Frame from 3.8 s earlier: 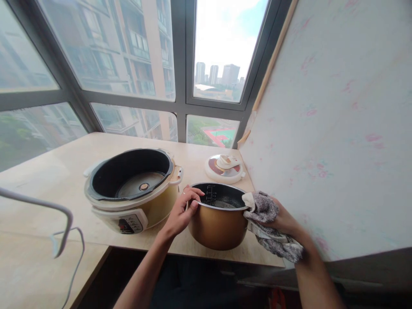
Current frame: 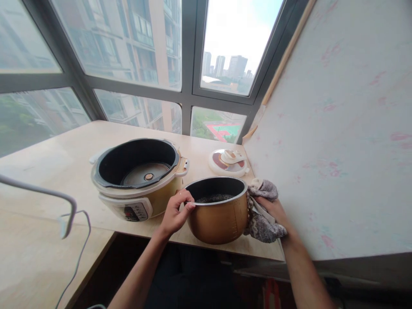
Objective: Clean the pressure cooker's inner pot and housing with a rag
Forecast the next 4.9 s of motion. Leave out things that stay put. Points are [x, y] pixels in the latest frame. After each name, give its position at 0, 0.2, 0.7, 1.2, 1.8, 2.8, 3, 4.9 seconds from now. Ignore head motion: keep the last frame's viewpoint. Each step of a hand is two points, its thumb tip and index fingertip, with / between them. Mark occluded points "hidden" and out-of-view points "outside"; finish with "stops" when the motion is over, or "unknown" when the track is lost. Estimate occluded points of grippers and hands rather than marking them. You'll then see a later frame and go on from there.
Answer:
gold inner pot with black lining: [217, 208] [218, 210] [224, 210] [236, 208] [249, 202] [222, 196] [218, 196] [228, 190]
gray and white rag: [263, 211] [263, 221] [271, 240] [285, 247] [283, 246] [253, 242] [253, 238] [172, 209]
left hand: [195, 203]/[189, 211] [197, 209]/[191, 216] [212, 220]/[209, 225] [233, 230]/[229, 232] [248, 225]/[241, 225] [214, 216]/[212, 219] [211, 216]/[209, 219] [165, 243]/[138, 190]
right hand: [252, 193]/[252, 188] [253, 202]/[251, 198] [267, 229]/[271, 224] [275, 238]/[281, 231] [276, 235]/[281, 230] [247, 232]/[252, 226] [247, 229]/[252, 221] [154, 220]/[166, 199]

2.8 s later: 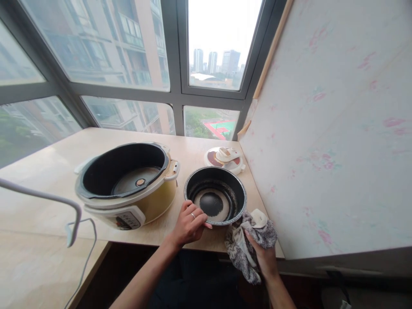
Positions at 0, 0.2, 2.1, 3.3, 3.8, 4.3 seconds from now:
gold inner pot with black lining: [216, 197] [212, 197] [227, 189] stops
gray and white rag: [250, 241] [250, 238] [155, 219] [45, 160] [114, 148] [134, 161]
left hand: [208, 219]/[206, 222] [205, 219]/[203, 222] [147, 257]/[117, 202] [56, 155]/[29, 137] [116, 150]/[109, 129] [132, 163]/[135, 153]
right hand: [244, 231]/[249, 225] [244, 229]/[249, 220] [138, 232]/[153, 206] [176, 146]/[186, 161] [169, 152]/[175, 157] [162, 167]/[163, 158]

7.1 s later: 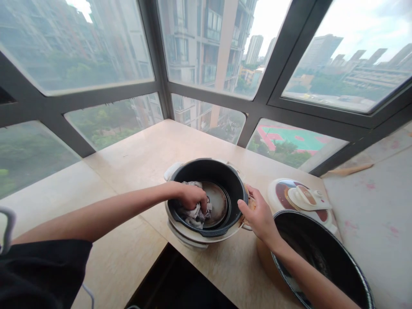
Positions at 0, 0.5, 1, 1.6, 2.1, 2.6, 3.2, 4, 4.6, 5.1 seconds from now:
gray and white rag: [195, 209] [199, 195] [196, 197] [205, 222] [217, 214] [207, 213] [196, 211] [187, 206] [201, 179] [178, 189]
left hand: [191, 208]/[203, 222] [194, 187]/[208, 188] [195, 197]/[197, 185] [205, 223]/[216, 222] [222, 208]/[221, 201] unknown

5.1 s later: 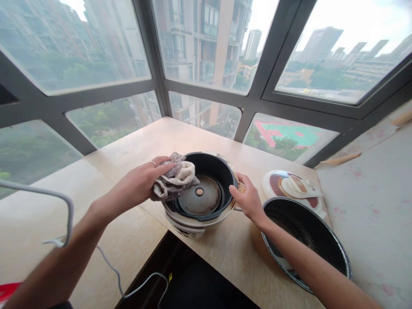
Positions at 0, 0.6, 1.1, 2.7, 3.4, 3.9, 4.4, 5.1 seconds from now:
gray and white rag: [175, 177] [159, 165] [157, 174] [227, 191] [204, 155] [197, 151] [215, 152] [227, 157]
left hand: [166, 180]/[180, 168] [156, 160]/[157, 156] [159, 176]/[158, 168] [237, 194]/[234, 196] [213, 151]/[211, 148] [200, 141]/[200, 140] [224, 156]/[222, 150] [232, 162]/[235, 157]
right hand: [231, 186]/[232, 174] [231, 185]/[233, 175] [231, 185]/[234, 175] [247, 178]/[236, 181] stops

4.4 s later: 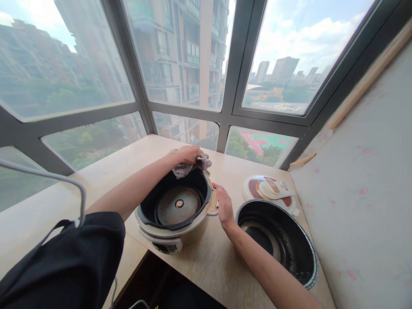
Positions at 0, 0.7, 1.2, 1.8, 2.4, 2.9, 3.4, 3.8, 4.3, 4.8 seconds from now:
gray and white rag: [192, 164] [204, 167] [190, 162] [173, 160] [179, 190] [190, 194] [168, 212] [172, 215] [187, 213] [176, 196]
left hand: [201, 167]/[200, 162] [208, 171]/[211, 167] [197, 167]/[199, 161] [179, 157]/[178, 154] [181, 185]/[185, 180] [195, 199]/[202, 200] [166, 204]/[179, 209] [167, 209]/[178, 211] [200, 203]/[202, 200] [185, 186]/[186, 189]

